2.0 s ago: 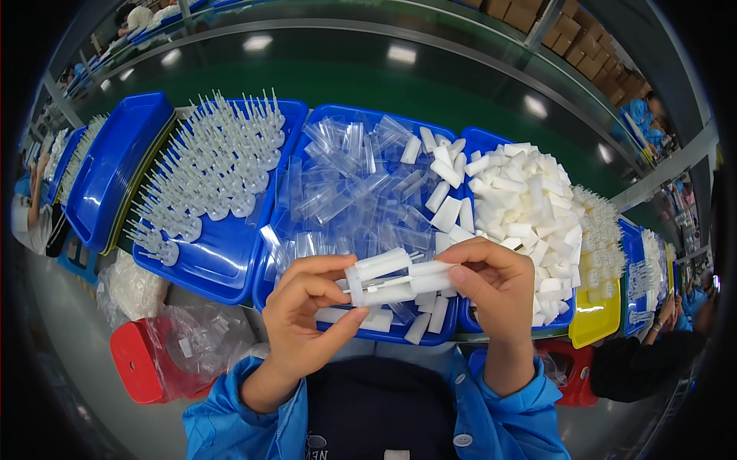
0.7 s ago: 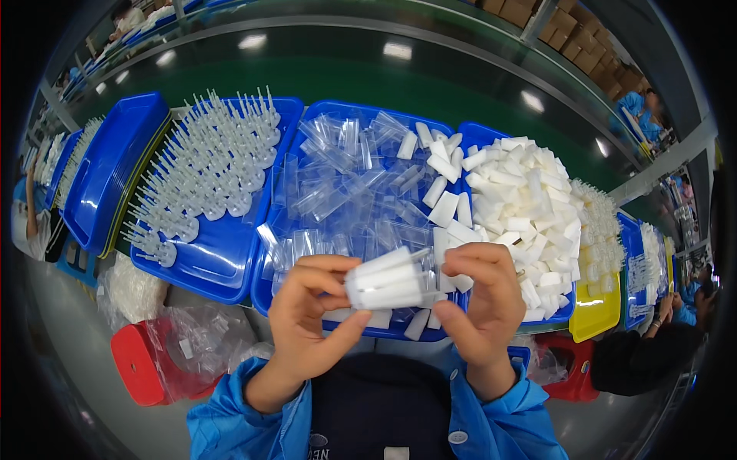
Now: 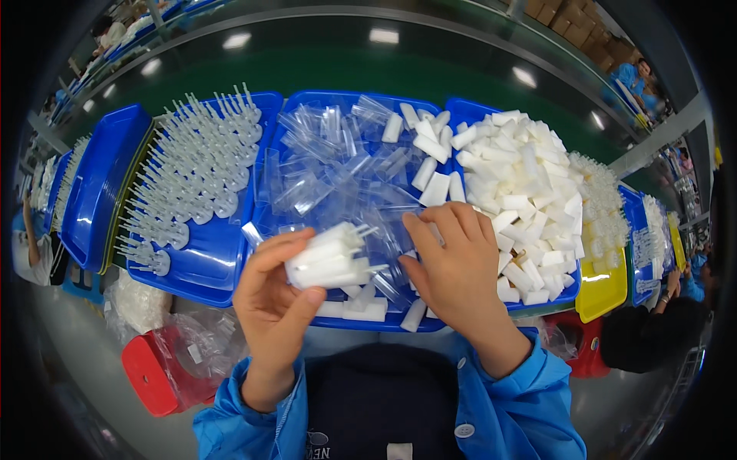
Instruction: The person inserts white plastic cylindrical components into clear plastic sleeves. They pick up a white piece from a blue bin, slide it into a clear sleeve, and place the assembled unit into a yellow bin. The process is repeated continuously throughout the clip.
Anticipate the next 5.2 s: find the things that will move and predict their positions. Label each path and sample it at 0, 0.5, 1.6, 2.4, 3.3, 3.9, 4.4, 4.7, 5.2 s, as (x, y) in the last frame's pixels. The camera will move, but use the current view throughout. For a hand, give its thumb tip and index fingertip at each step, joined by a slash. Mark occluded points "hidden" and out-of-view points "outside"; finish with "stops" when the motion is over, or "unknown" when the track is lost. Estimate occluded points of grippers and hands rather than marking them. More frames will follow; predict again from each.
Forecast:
white plastic pronged holder: (325, 260) (351, 269) (359, 279) (362, 277) (370, 282) (381, 276) (384, 273) (344, 255) (334, 256)
clear plastic sleeve: hidden (453, 235) (440, 263) (433, 280) (422, 264) (425, 242) (395, 274) hidden hidden
left hand: (323, 291)/(300, 243) (353, 303)/(336, 261) (369, 303)/(355, 268) (372, 300)/(360, 268) (379, 317)/(375, 283) (390, 309)/(383, 273) (398, 307)/(373, 267) (358, 288)/(315, 239) (326, 291)/(308, 239)
right hand: (418, 257)/(415, 228) (465, 249)/(462, 216) (456, 278)/(449, 248) (447, 290)/(450, 259) (439, 266)/(446, 237) (370, 309)/(444, 221) (374, 307)/(421, 235) (395, 301)/(426, 248) (392, 296)/(388, 277)

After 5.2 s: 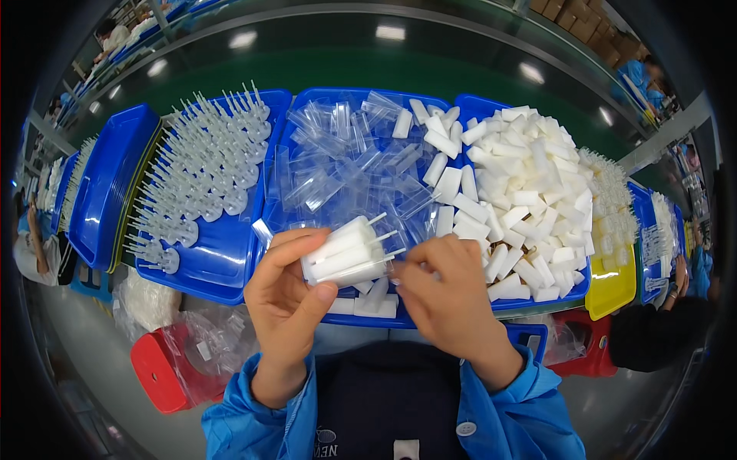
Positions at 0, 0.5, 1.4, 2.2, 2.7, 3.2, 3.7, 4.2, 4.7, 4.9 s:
white plastic pronged holder: (343, 254) (352, 264) (372, 281) (374, 278) (372, 279) (378, 282) (375, 280) (389, 268) (363, 259) (326, 241)
clear plastic sleeve: hidden (428, 266) (446, 264) (444, 267) (436, 278) (434, 271) (421, 272) (418, 243) hidden hidden
left hand: (336, 290)/(317, 238) (351, 297)/(333, 257) (380, 308)/(370, 277) (382, 304)/(373, 272) (384, 303)/(373, 269) (386, 311)/(377, 280) (384, 312)/(374, 274) (391, 296)/(376, 254) (378, 290)/(341, 240) (337, 276)/(300, 225)
right hand: (402, 294)/(398, 274) (414, 276)/(422, 254) (466, 281)/(460, 252) (461, 278)/(462, 252) (446, 281)/(454, 263) (445, 276)/(450, 251) (431, 272)/(434, 235) (377, 300)/(438, 211) (390, 301)/(420, 226) (420, 275)/(434, 255)

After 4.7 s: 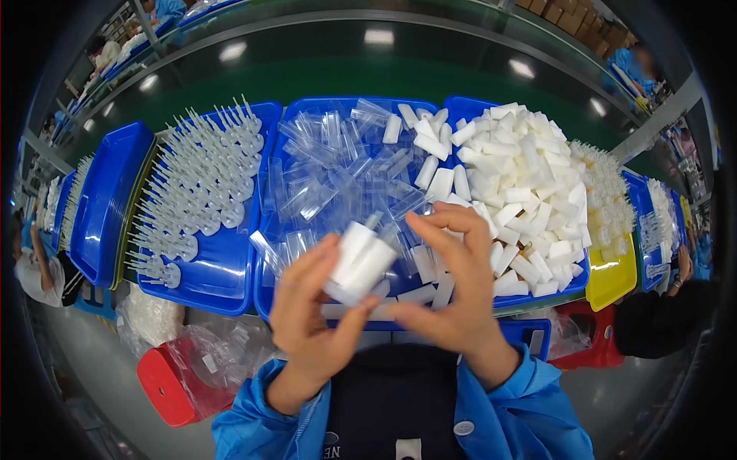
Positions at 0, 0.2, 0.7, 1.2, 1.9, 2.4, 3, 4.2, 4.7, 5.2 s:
white plastic pronged holder: (358, 264) (320, 248) (340, 270) (362, 284) (365, 285) (366, 283) (371, 281) (390, 278) (319, 261) (346, 276)
clear plastic sleeve: hidden hidden hidden (444, 259) (445, 266) (446, 268) (437, 277) (398, 279) hidden hidden
left hand: (375, 294)/(335, 247) (333, 283)/(294, 234) (346, 298)/(318, 256) (371, 316)/(353, 281) (372, 315)/(356, 278) (373, 313)/(356, 275) (378, 309)/(366, 275) (402, 302)/(361, 256) (332, 287)/(290, 248) (349, 302)/(327, 256)
right hand: (387, 304)/(412, 229) (417, 277)/(429, 257) (430, 263)/(439, 236) (448, 269)/(456, 248) (455, 275)/(472, 246) (454, 275)/(468, 246) (444, 286)/(456, 260) (376, 309)/(422, 245) (404, 280)/(418, 261) (478, 251)/(466, 225)

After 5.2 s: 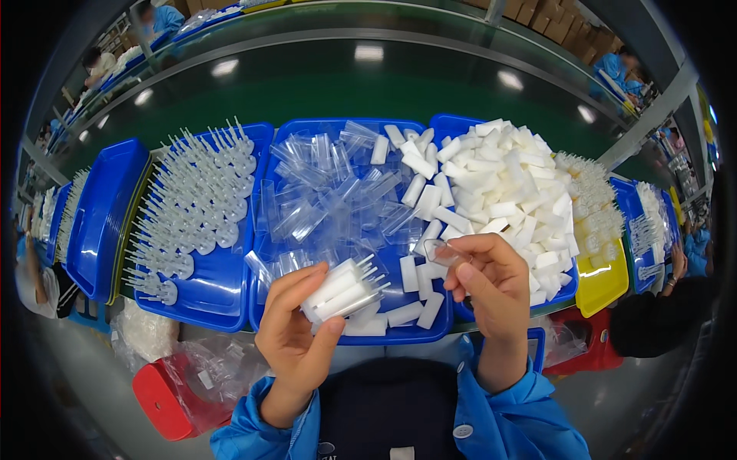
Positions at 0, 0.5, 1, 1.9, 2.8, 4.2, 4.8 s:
white plastic pronged holder: (339, 292) (358, 301) (361, 300) (372, 291) (306, 274) (355, 303) (360, 299)
clear plastic sleeve: (444, 253) (434, 273) (421, 286) (411, 266) hidden hidden hidden
left hand: (342, 317)/(320, 273) (359, 328)/(348, 288) (364, 324)/(352, 286) (381, 316)/(366, 283) (326, 300)/(282, 258) (362, 330)/(348, 291) (364, 326)/(353, 289)
right hand: (464, 266)/(453, 242) (459, 277)/(464, 246) (440, 292)/(445, 263) (386, 310)/(427, 242) (387, 288)/(399, 250) (439, 280)/(436, 261) (436, 285)/(431, 269)

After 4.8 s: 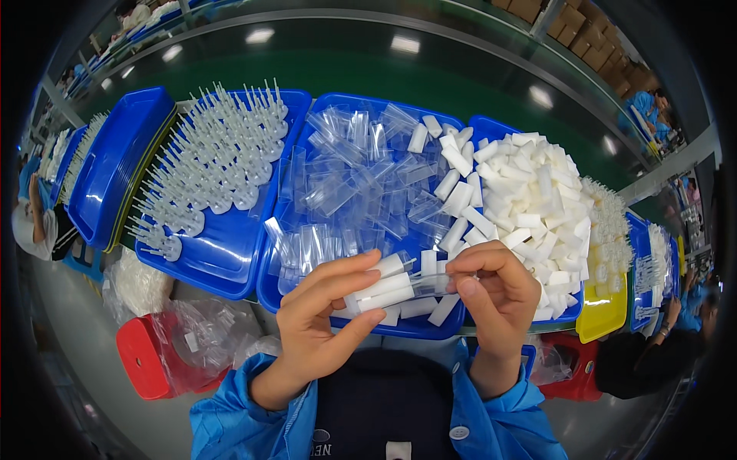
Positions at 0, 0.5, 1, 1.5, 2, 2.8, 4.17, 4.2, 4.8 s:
white plastic pronged holder: (380, 285) (378, 288) (384, 294) (403, 277) (412, 277) (431, 281) (419, 318) (403, 315) (407, 330)
clear plastic sleeve: (438, 284) (438, 278) (437, 279) (439, 251) (421, 281) hidden hidden hidden hidden
thin rubber band: hidden hidden hidden hidden hidden hidden (438, 333) (438, 333) (413, 333)
left hand: (378, 314)/(375, 274) (381, 315)/(381, 283) (388, 319)/(391, 293) (407, 306)/(372, 257) (419, 305)/(386, 255) (427, 311)/(417, 259) (381, 323)/(422, 270) (346, 315)/(397, 261) (402, 350)/(409, 322)
right hand: (459, 283)/(456, 266) (455, 282)/(454, 263) (444, 281)/(447, 261) (383, 312)/(474, 222) (392, 306)/(445, 253) (547, 270)/(550, 264) (454, 332)/(465, 316) (453, 329)/(465, 336) (416, 360)/(431, 301)

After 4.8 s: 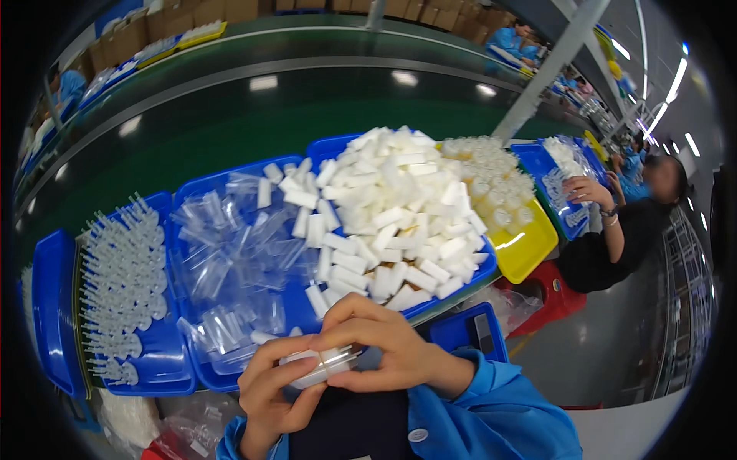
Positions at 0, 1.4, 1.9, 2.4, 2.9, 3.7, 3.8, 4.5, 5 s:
white plastic pronged holder: hidden (120, 371) (183, 352) (299, 329) (310, 331) (326, 331) (321, 331) (300, 331) (303, 331)
white foam piece: hidden hidden hidden (363, 286) (354, 304) (335, 331) (331, 334) (314, 338) (316, 335)
white foam piece: hidden hidden hidden hidden hidden hidden hidden (433, 202) (361, 295)
left hand: (327, 380)/(312, 358) (129, 370)/(114, 373) (193, 368)/(161, 341) (308, 350)/(276, 314) (317, 357)/(287, 312) (331, 355)/(302, 313) (327, 357)/(300, 316) (304, 356)/(270, 318) (311, 357)/(275, 319)
right hand: (336, 384)/(316, 335) (490, 216)/(492, 199) (403, 218)/(392, 207) (388, 281)/(386, 272) (372, 305)/(363, 284) (359, 324)/(347, 314) (354, 327)/(341, 317) (417, 196)/(416, 181) (370, 301)/(361, 281)

